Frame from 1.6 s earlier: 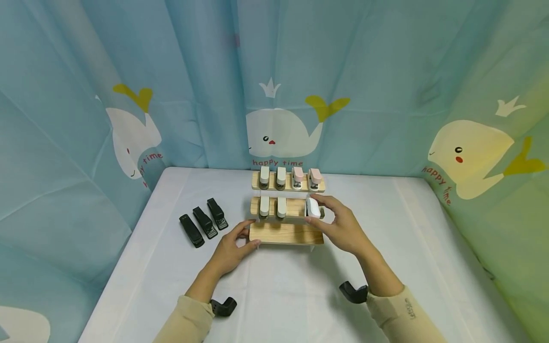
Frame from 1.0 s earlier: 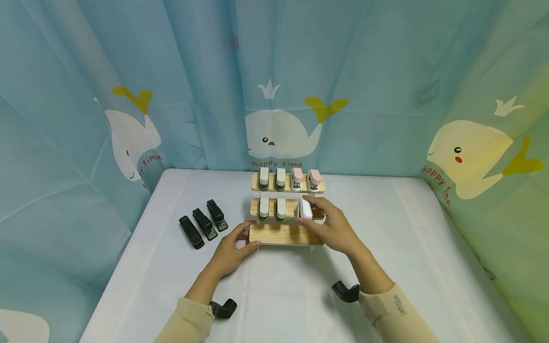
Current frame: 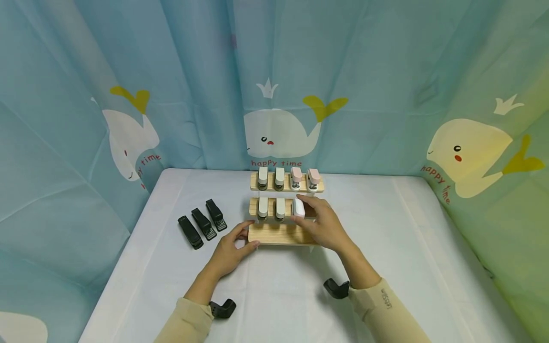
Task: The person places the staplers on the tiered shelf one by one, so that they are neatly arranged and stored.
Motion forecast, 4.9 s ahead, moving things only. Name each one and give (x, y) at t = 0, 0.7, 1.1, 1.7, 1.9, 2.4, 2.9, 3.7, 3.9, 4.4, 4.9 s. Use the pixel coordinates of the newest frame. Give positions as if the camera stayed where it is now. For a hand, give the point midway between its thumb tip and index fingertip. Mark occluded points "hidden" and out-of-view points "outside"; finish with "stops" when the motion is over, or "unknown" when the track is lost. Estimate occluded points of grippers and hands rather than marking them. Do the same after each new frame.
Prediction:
right hand: (303, 206) (303, 206) (302, 206) (302, 205) (303, 206) (307, 209) (325, 208) (333, 220) (331, 224) (329, 231) (327, 233)

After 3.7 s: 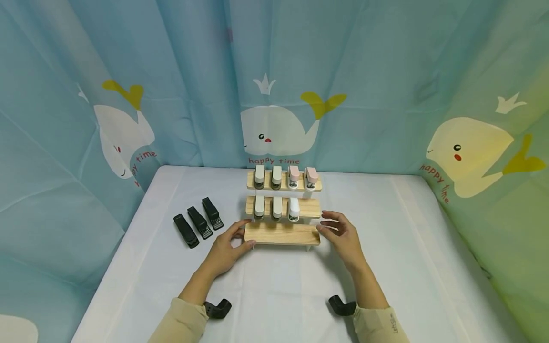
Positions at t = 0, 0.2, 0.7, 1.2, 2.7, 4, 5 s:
left hand: (264, 231) (264, 231) (264, 231) (264, 231) (259, 225) (231, 212) (222, 206)
right hand: (331, 219) (329, 224) (327, 230) (325, 233) (322, 233) unknown

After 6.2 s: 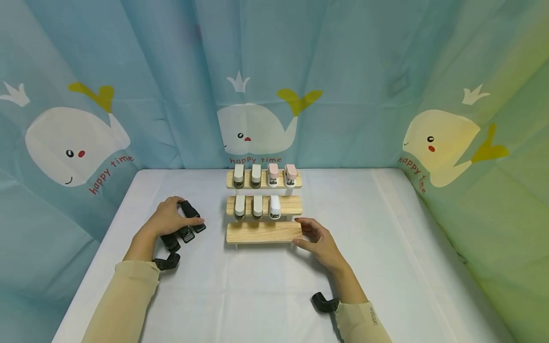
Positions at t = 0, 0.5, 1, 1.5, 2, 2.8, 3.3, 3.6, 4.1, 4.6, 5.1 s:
black stapler: (193, 215) (193, 211) (195, 209) (196, 212) (200, 219) (215, 233) (225, 241) (230, 243) (239, 248) (247, 251) (252, 247)
left hand: (203, 209) (203, 204) (204, 201) (206, 204) (211, 211) (228, 226) (238, 233) (244, 237) (253, 241) (263, 246) (269, 245)

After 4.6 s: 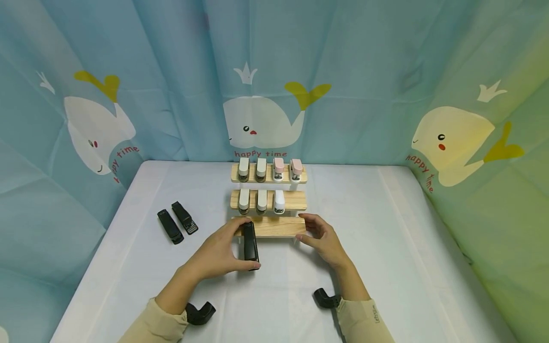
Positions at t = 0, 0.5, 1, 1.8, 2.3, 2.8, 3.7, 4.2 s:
black stapler: (250, 246) (255, 242) (261, 241) (273, 241) (280, 237) (281, 233) (288, 229) (289, 229)
left hand: (266, 241) (272, 241) (278, 240) (290, 234) (292, 228) (293, 227) (301, 224) (303, 223)

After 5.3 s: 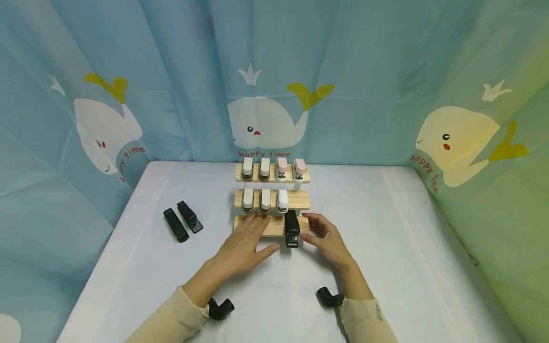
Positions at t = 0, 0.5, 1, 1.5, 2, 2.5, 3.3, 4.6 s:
left hand: (284, 232) (273, 233) (254, 226) (233, 215) (214, 206) (206, 205) (199, 212) (202, 209)

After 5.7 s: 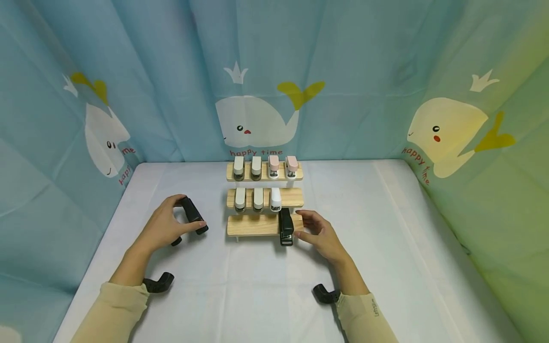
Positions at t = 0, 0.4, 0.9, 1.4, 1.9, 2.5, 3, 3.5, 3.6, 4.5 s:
black stapler: (194, 215) (199, 217) (209, 220) (217, 224) (225, 229) (234, 235) (241, 239) (247, 240) (248, 240) (259, 237)
left hand: (204, 208) (209, 210) (221, 213) (230, 217) (238, 224) (249, 231) (256, 234) (262, 237) (264, 236) (272, 230)

